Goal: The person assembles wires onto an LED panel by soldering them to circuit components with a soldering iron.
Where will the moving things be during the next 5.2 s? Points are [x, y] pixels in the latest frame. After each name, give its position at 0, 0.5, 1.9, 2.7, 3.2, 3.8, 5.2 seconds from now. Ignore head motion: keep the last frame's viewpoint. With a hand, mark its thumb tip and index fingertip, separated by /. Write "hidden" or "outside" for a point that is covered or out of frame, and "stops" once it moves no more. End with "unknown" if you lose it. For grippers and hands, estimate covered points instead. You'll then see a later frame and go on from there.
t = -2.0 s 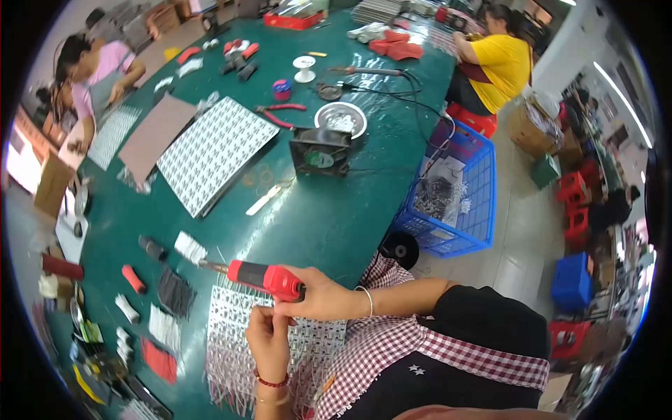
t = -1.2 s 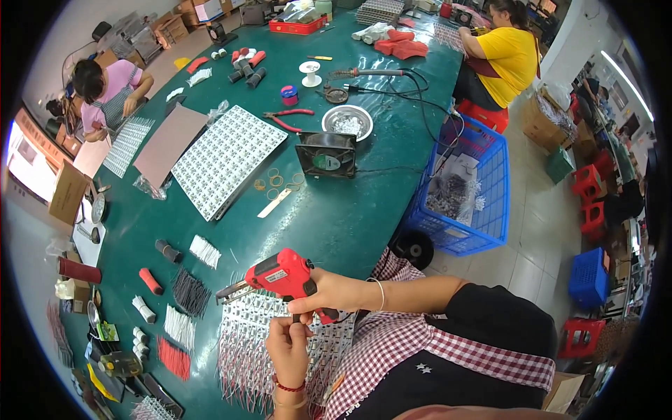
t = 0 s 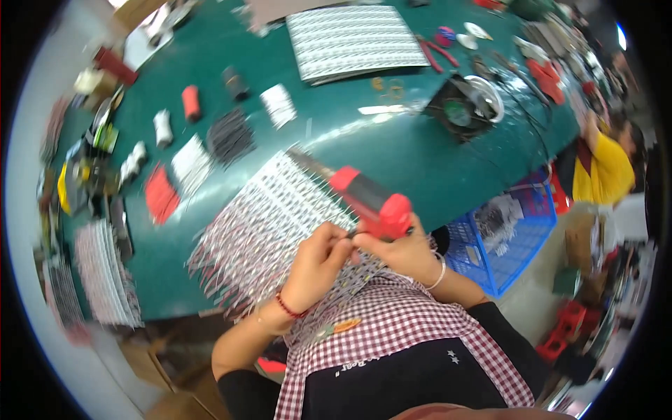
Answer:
red and black soldering gun: [372, 203] [385, 204] [366, 197] [367, 206] [364, 183] [360, 181] [347, 187]
small bunch of black wires: [351, 236] [355, 239] [340, 240] [342, 240] [346, 236] [346, 234] [263, 183]
left hand: [343, 237]/[342, 237] [351, 243]/[351, 241] [339, 244]/[342, 247] [340, 245]/[343, 245] [339, 243]/[342, 238] [343, 240]/[348, 240] [255, 198]/[260, 187]
right hand: [355, 239]/[362, 208] [361, 240]/[366, 227] [349, 240]/[352, 223] [348, 243]/[353, 220] [351, 223]/[350, 199] [348, 223]/[346, 197] [334, 218]/[340, 208]

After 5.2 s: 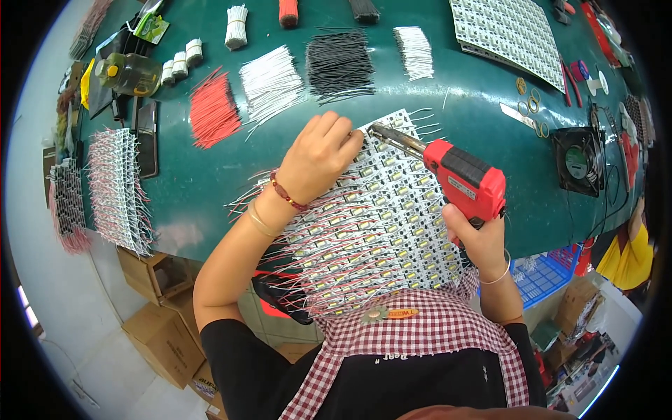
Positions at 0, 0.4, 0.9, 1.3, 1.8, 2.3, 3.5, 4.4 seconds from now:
red and black soldering gun: [465, 182] [459, 187] [470, 185] [471, 198] [467, 206] [488, 209] [494, 230] [475, 242]
small bunch of black wires: [362, 131] [364, 130] [365, 127] [371, 145] [372, 147] [371, 148] [382, 164] [387, 177]
left hand: [345, 146]/[358, 135] [345, 144]/[358, 134] [347, 145]/[358, 133] [353, 157]/[364, 147] [353, 158]/[364, 147] [354, 160]/[365, 147] [363, 179]/[376, 164] [368, 191]/[382, 172]
right hand: [440, 210]/[447, 199] [435, 214]/[443, 207] [441, 214]/[448, 199] [446, 228]/[452, 214] [441, 234]/[446, 223] [455, 238]/[463, 221] [460, 258]/[466, 239] [448, 267]/[456, 249]

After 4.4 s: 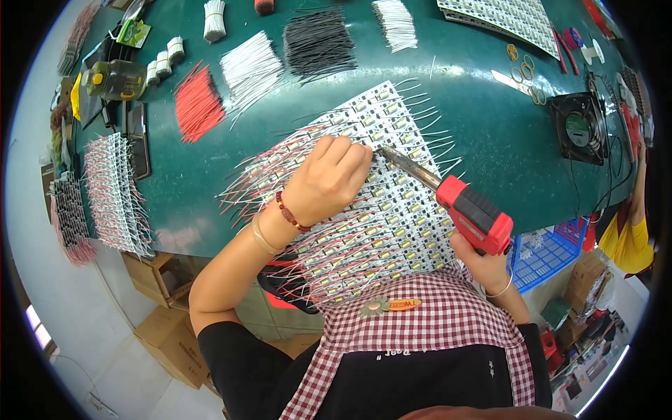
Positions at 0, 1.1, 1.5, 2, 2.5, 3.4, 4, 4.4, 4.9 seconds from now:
red and black soldering gun: [474, 214] [488, 216] [502, 224] [483, 227] [483, 231] [498, 243] [482, 244] [483, 244] [479, 247]
small bunch of black wires: [374, 151] [373, 151] [376, 152] [382, 163] [381, 163] [379, 162] [387, 174] stops
left hand: [356, 167]/[368, 147] [355, 168]/[361, 151] [360, 170]/[372, 150] [364, 181]/[369, 166] [364, 180]/[377, 159] [361, 178]/[374, 161] [370, 190]/[380, 172] [371, 192]/[381, 176] [372, 192]/[385, 175]
right hand: [447, 241]/[454, 223] [454, 244]/[458, 230] [471, 248]/[474, 219] [453, 253]/[458, 237] [453, 254]/[457, 237] [466, 264]/[469, 240] [456, 263]/[458, 245] [457, 260]/[457, 257] [450, 266]/[453, 248]

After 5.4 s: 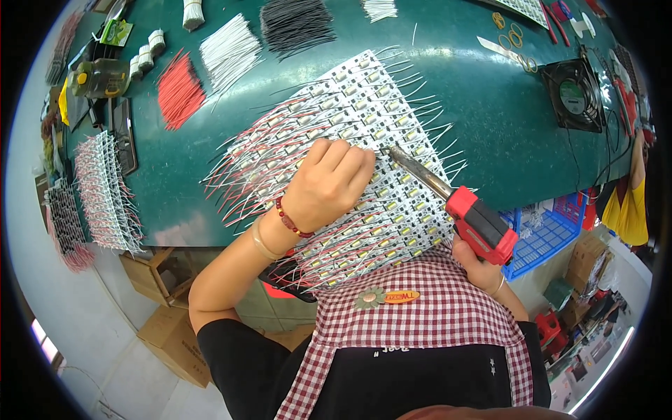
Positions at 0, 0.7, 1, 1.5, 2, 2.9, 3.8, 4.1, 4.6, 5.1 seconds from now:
red and black soldering gun: [480, 225] [482, 223] [483, 224] [486, 233] [478, 236] [486, 237] [480, 246] [476, 247] [485, 248] [480, 255]
small bunch of black wires: [376, 152] [376, 153] [377, 154] [382, 164] [383, 164] [382, 162] [391, 176] [389, 175] [387, 172] [393, 189]
left hand: [356, 172]/[365, 154] [356, 173]/[365, 157] [357, 172]/[364, 157] [364, 182]/[372, 165] [365, 182]/[373, 164] [364, 181]/[373, 165] [372, 194]/[381, 175] [372, 193]/[381, 175] [370, 190]/[378, 174] [374, 205]/[389, 191]
right hand: [449, 248]/[451, 226] [448, 247]/[451, 229] [450, 249]/[452, 229] [457, 256]/[454, 241] [452, 251]/[451, 240] [453, 258]/[454, 242] [451, 265]/[451, 256] [451, 258]/[451, 253] [453, 264]/[453, 251] [451, 271]/[453, 261]

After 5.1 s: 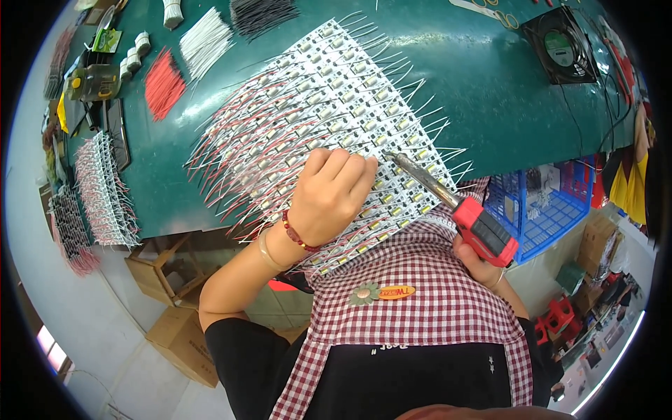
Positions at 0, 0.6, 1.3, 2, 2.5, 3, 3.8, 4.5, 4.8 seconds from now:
red and black soldering gun: [484, 231] [479, 232] [482, 231] [476, 195] [500, 205] [484, 221] [483, 229] [485, 236] [484, 238]
small bunch of black wires: [378, 159] [378, 157] [377, 157] [435, 239] [375, 164] [376, 154] [377, 155] [384, 171] [385, 171]
left hand: [359, 178]/[374, 160] [361, 177]/[375, 156] [359, 177]/[373, 157] [414, 241]/[425, 234] [356, 182]/[369, 167] [359, 175]/[369, 154] [361, 174]/[374, 152] [366, 192]/[376, 172] [363, 192]/[378, 173]
right hand: [454, 251]/[456, 240] [450, 250]/[452, 239] [452, 250]/[453, 241] [443, 240]/[437, 203] [468, 237]/[464, 195] [451, 244]/[451, 235] [450, 250]/[454, 240] [455, 257]/[456, 248] [452, 259]/[455, 249]

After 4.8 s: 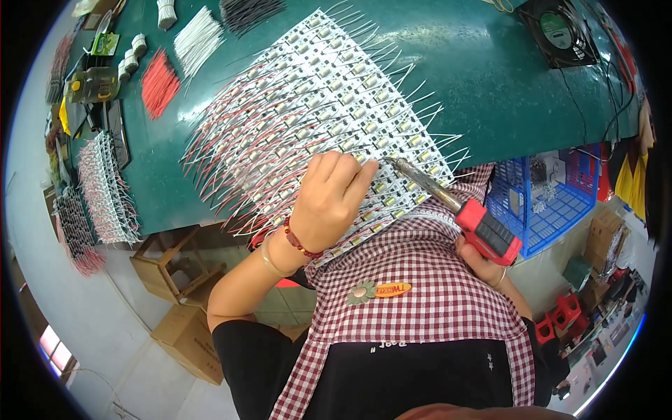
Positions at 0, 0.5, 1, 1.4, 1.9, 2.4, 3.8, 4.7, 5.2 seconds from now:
red and black soldering gun: [487, 231] [488, 235] [482, 234] [490, 232] [488, 237] [484, 239] [488, 240] [488, 240] [496, 248]
small bunch of black wires: [379, 161] [379, 161] [380, 160] [377, 160] [383, 175] [383, 172] [384, 170] [384, 171] [358, 173]
left hand: [357, 183]/[371, 163] [354, 181]/[373, 162] [358, 180]/[375, 160] [359, 179]/[373, 160] [362, 195]/[376, 175] [362, 191]/[377, 172] [361, 187]/[376, 173] [362, 185]/[377, 172] [340, 192]/[348, 173]
right hand: [454, 253]/[457, 243] [457, 255]/[459, 246] [454, 250]/[457, 238] [458, 254]/[459, 244] [458, 256]/[459, 248] [454, 257]/[459, 247] [457, 258]/[461, 250] [459, 257]/[461, 247] [462, 262]/[464, 255]

